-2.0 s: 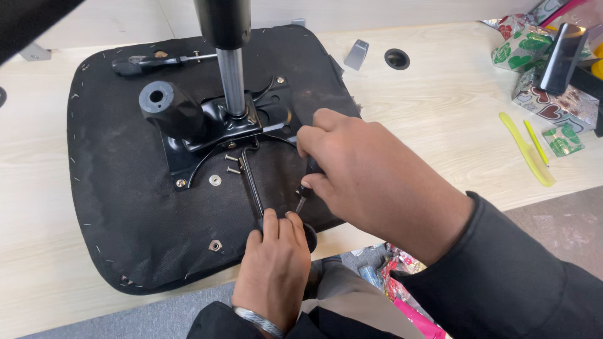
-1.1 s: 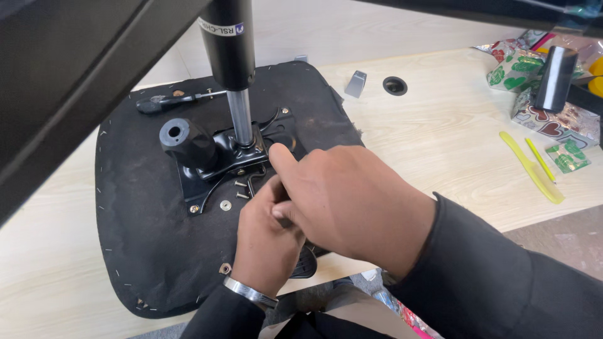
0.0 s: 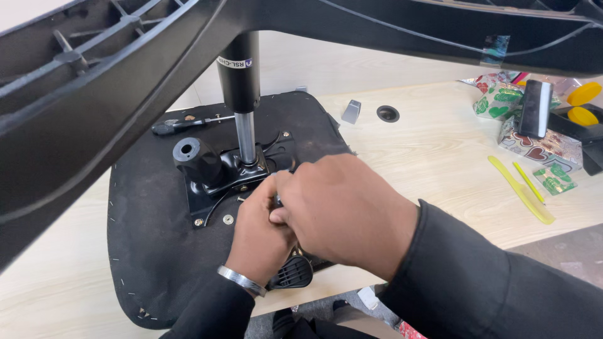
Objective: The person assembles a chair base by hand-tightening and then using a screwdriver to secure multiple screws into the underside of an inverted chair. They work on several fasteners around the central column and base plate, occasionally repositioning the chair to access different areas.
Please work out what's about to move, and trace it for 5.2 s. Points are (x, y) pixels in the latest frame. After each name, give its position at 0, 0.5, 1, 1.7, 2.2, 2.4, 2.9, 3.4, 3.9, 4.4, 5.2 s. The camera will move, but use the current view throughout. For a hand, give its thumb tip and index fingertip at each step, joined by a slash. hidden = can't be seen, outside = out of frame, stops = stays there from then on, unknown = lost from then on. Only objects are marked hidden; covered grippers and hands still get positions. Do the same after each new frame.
black-handled screwdriver: (279, 202) (290, 221) (280, 235) (297, 206) (306, 214) (303, 217) (307, 214) (298, 213) (292, 214) (304, 213) (305, 207)
left hand: (299, 220)/(301, 196) (316, 233)/(297, 204) (311, 233)/(298, 209) (310, 235)/(300, 205) (310, 243)/(307, 206) (287, 235)/(296, 204) (305, 239)/(306, 205) (310, 242)/(293, 205) (300, 245)/(292, 218) (268, 263)/(270, 243) (309, 234)/(305, 208)
right hand: (282, 218)/(304, 204) (299, 228)/(293, 209) (271, 225)/(301, 218) (288, 226)/(312, 206) (308, 228)/(302, 201) (307, 233)/(308, 208) (296, 230)/(312, 206) (292, 227)/(307, 215) (290, 240)/(280, 211) (295, 233)/(284, 209) (303, 221)/(295, 193)

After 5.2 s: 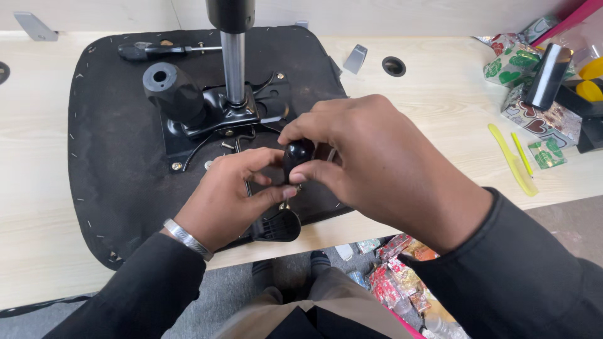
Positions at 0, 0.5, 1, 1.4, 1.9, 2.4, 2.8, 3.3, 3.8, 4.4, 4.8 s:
black-handled screwdriver: (297, 160) (298, 162) (296, 166) (293, 160) (298, 153) (291, 161) (297, 157) (293, 165) (274, 165) (303, 159) (292, 161)
left hand: (299, 193)/(296, 162) (306, 195)/(307, 169) (309, 191)/(310, 166) (305, 191)/(313, 158) (302, 199)/(310, 167) (302, 195)/(305, 165) (305, 198)/(311, 163) (306, 197)/(309, 167) (299, 195)/(295, 170) (313, 196)/(304, 133) (302, 184)/(285, 146)
right hand: (294, 176)/(287, 142) (292, 175)/(289, 150) (280, 149)/(308, 140) (279, 162)/(304, 142) (271, 163)/(312, 143) (290, 189)/(279, 151) (275, 183)/(290, 135) (285, 191)/(278, 161) (275, 187)/(267, 163) (294, 179)/(297, 144) (295, 180)/(276, 137)

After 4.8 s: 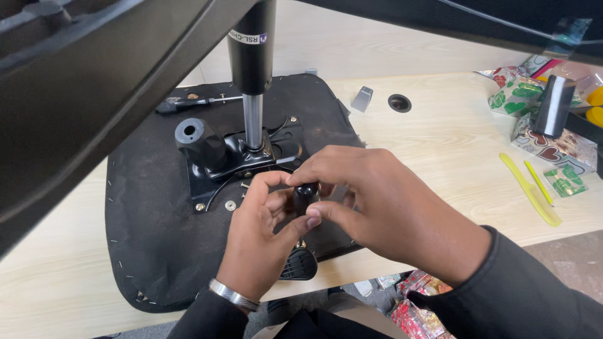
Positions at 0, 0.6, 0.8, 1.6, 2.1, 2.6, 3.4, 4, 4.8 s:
black-handled screwdriver: (305, 199) (306, 201) (311, 203) (319, 196) (327, 199) (320, 202) (312, 196) (312, 193) (294, 208)
left hand: (315, 218)/(299, 184) (311, 232)/(313, 197) (310, 236)/(314, 191) (322, 226)/(322, 188) (327, 235)/(321, 195) (321, 229)/(331, 196) (318, 233)/(317, 188) (323, 227)/(319, 184) (315, 234)/(304, 196)
right hand: (309, 216)/(291, 179) (301, 224)/(297, 193) (291, 226)/(318, 197) (298, 212)/(342, 187) (307, 218)/(349, 194) (335, 214)/(315, 189) (291, 208)/(323, 189) (303, 211)/(324, 194) (279, 220)/(298, 205)

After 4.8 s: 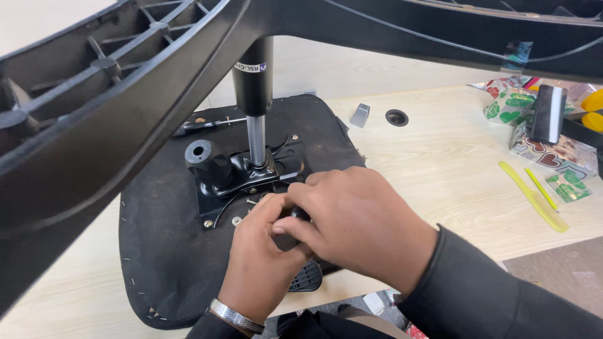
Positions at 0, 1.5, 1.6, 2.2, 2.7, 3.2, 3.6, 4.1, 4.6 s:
black-handled screwdriver: (294, 216) (310, 221) (307, 221) (305, 208) (308, 216) (309, 211) (312, 211) (303, 219) (309, 208)
left hand: (315, 241)/(304, 206) (340, 237)/(320, 197) (332, 236)/(316, 196) (319, 241)/(312, 208) (323, 236)/(318, 227) (322, 238)/(316, 236) (327, 254)/(311, 234) (318, 248)/(303, 243) (318, 247)/(310, 241)
right hand: (280, 227)/(297, 212) (301, 215)/(328, 209) (293, 214)/(305, 206) (289, 220)/(313, 204) (304, 228)/(306, 216) (288, 225)/(304, 188) (286, 202)/(316, 188) (303, 216)/(289, 200) (286, 213)/(324, 199)

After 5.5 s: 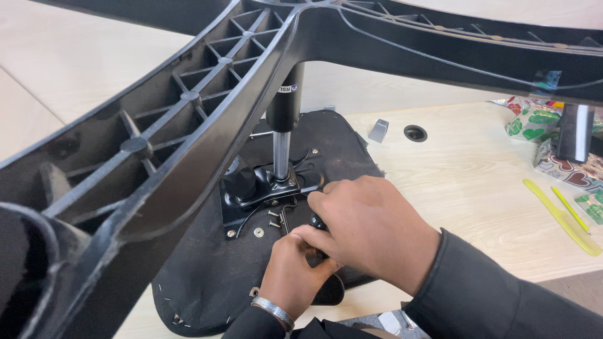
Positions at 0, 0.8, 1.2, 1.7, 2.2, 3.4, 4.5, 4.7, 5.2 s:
black-handled screwdriver: (318, 226) (327, 227) (326, 223) (319, 227) (326, 219) (329, 225) (337, 259) hidden hidden
left hand: (341, 260)/(332, 246) (336, 250)/(327, 223) (337, 250)/(334, 228) (339, 244)/(335, 226) (336, 245)/(333, 232) (347, 240)/(345, 226) (299, 263)/(279, 254) (297, 260)/(296, 265) (297, 262)/(298, 266)
right hand: (299, 237)/(328, 220) (332, 241)/(339, 226) (318, 243)/(352, 226) (334, 236)/(341, 226) (319, 240)/(339, 209) (342, 234)/(341, 218) (348, 253)/(356, 252) (345, 269)/(352, 274) (330, 253)/(339, 257)

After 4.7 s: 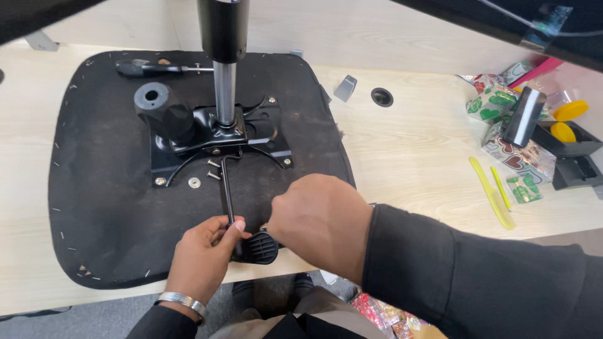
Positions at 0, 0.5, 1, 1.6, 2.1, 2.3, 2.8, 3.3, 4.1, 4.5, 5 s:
black-handled screwdriver: hidden hidden hidden hidden hidden hidden hidden (305, 184) (380, 169) (373, 172) (328, 168)
silver screw: (264, 227) (264, 227) (264, 227) (264, 227) (264, 227) (264, 227) (264, 227) (264, 227) (288, 212) (296, 207) (218, 184)
left hand: (243, 221)/(242, 225) (243, 222)/(245, 226) (243, 222)/(244, 224) (243, 226)/(242, 227) (241, 228)/(243, 227) (243, 225)/(243, 229) (247, 233)/(249, 241) (236, 205)/(229, 180) (295, 205)/(298, 189) (289, 216)/(294, 199) (226, 195)/(212, 160)
right hand: (293, 235)/(300, 241) (278, 217)/(289, 221) (278, 214)/(283, 209) (244, 235)/(252, 229) (252, 223)/(263, 218) (274, 208)/(285, 201) (278, 215)/(287, 208) (315, 194)/(328, 186) (374, 169)/(385, 168) (374, 174)/(378, 173) (329, 174)/(332, 168)

